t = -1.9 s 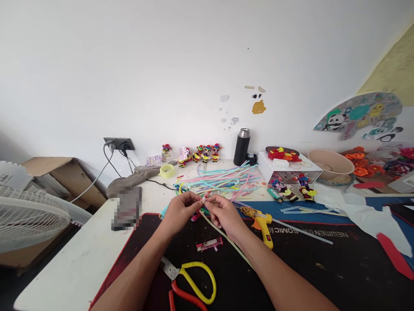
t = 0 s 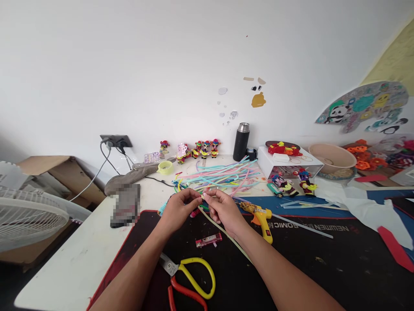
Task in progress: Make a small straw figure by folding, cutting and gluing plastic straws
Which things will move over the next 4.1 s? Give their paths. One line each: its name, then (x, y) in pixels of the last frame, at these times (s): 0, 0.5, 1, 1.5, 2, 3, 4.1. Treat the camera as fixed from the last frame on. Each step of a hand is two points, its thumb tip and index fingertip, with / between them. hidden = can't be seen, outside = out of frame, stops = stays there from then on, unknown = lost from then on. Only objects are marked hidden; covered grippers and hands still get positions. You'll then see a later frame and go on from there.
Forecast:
long pale yellow-green straw: (226, 234) (226, 234) (226, 234) (224, 231) (224, 230) (223, 230) (210, 216)
small red and pink straw figure piece: (202, 196) (202, 194) (202, 194) (201, 193) (202, 194) (192, 194) (199, 195)
left hand: (205, 198)/(201, 200) (201, 192)/(200, 197) (202, 196)/(201, 202) (201, 195)/(197, 194) (202, 196)/(198, 196) (190, 191)/(192, 192) (197, 192)/(197, 192)

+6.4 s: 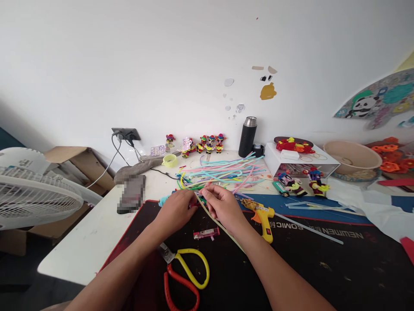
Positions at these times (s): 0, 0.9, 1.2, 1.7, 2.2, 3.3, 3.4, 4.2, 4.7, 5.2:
long pale yellow-green straw: (221, 225) (199, 214) (196, 208) (207, 227) (205, 237) (201, 236) (201, 237) (201, 253) (218, 265) (222, 265)
small red and pink straw figure piece: hidden (184, 200) (187, 191) (191, 177) (207, 195) (199, 187) (199, 188) (209, 206) (207, 206) (210, 209)
yellow hot glue gun: (262, 215) (262, 215) (262, 215) (262, 215) (262, 215) (257, 214) (258, 215) (219, 196) (210, 194) (212, 198)
left hand: (192, 205)/(193, 205) (186, 199)/(184, 198) (192, 201)/(191, 201) (193, 180)/(192, 180) (204, 197)/(208, 197) (198, 190)/(201, 191) (198, 191)/(202, 192) (204, 210)/(209, 207) (203, 209)/(209, 209) (207, 214)/(214, 212)
right hand: (202, 190)/(201, 195) (199, 200)/(199, 198) (193, 208)/(193, 204) (200, 191)/(203, 201) (198, 197)/(203, 204) (254, 219)/(266, 223) (255, 221)/(265, 222) (219, 196)/(230, 203) (213, 194)/(220, 203) (217, 197)/(218, 205)

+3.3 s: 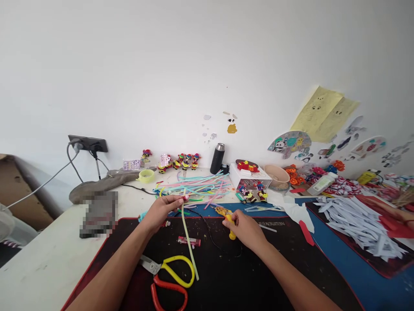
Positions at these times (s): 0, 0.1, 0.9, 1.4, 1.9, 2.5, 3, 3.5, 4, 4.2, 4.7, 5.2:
long pale yellow-green straw: (188, 239) (188, 240) (192, 250) (206, 253) (209, 254) (209, 256) (196, 246) (171, 236) (171, 229) stops
small red and pink straw figure piece: (186, 198) (186, 198) (197, 211) (197, 210) (199, 212) (198, 213) (191, 205) (180, 195) stops
yellow hot glue gun: (228, 217) (228, 218) (204, 203) (197, 202) (197, 206) (197, 205) (204, 194) (205, 187) (207, 190) stops
left hand: (186, 199)/(186, 202) (186, 200)/(187, 202) (195, 213)/(196, 212) (195, 211)/(197, 213) (198, 215)/(201, 215) (197, 215)/(200, 216) (189, 206)/(189, 206) (183, 195)/(182, 195) (178, 194)/(178, 194) stops
right hand: (226, 221)/(234, 223) (227, 223)/(233, 222) (204, 202)/(211, 208) (201, 200)/(203, 209) (202, 203)/(201, 212) (201, 203)/(195, 217) (204, 193)/(201, 199) (205, 186)/(201, 192) (206, 188)/(199, 197) (205, 189)/(197, 198) (201, 191)/(198, 203) (201, 191)/(198, 203)

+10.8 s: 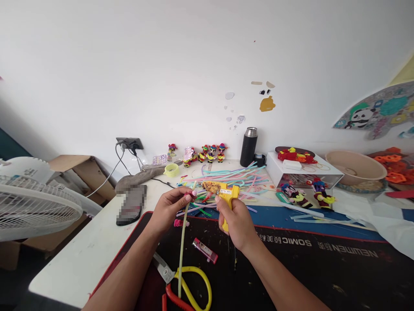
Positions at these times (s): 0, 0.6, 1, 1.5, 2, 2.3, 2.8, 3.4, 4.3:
long pale yellow-green straw: (183, 238) (182, 238) (180, 237) (177, 239) (176, 241) (174, 242) (172, 242) (179, 239) (174, 240)
yellow hot glue gun: (224, 194) (220, 197) (221, 198) (237, 233) stops
right hand: (215, 193)/(219, 213) (210, 197)/(215, 214) (213, 200)/(215, 214) (238, 225)/(237, 244) (232, 226)/(240, 246) (240, 231)/(252, 247) (197, 203)/(201, 207) (197, 198)/(200, 201) (191, 198)/(195, 197)

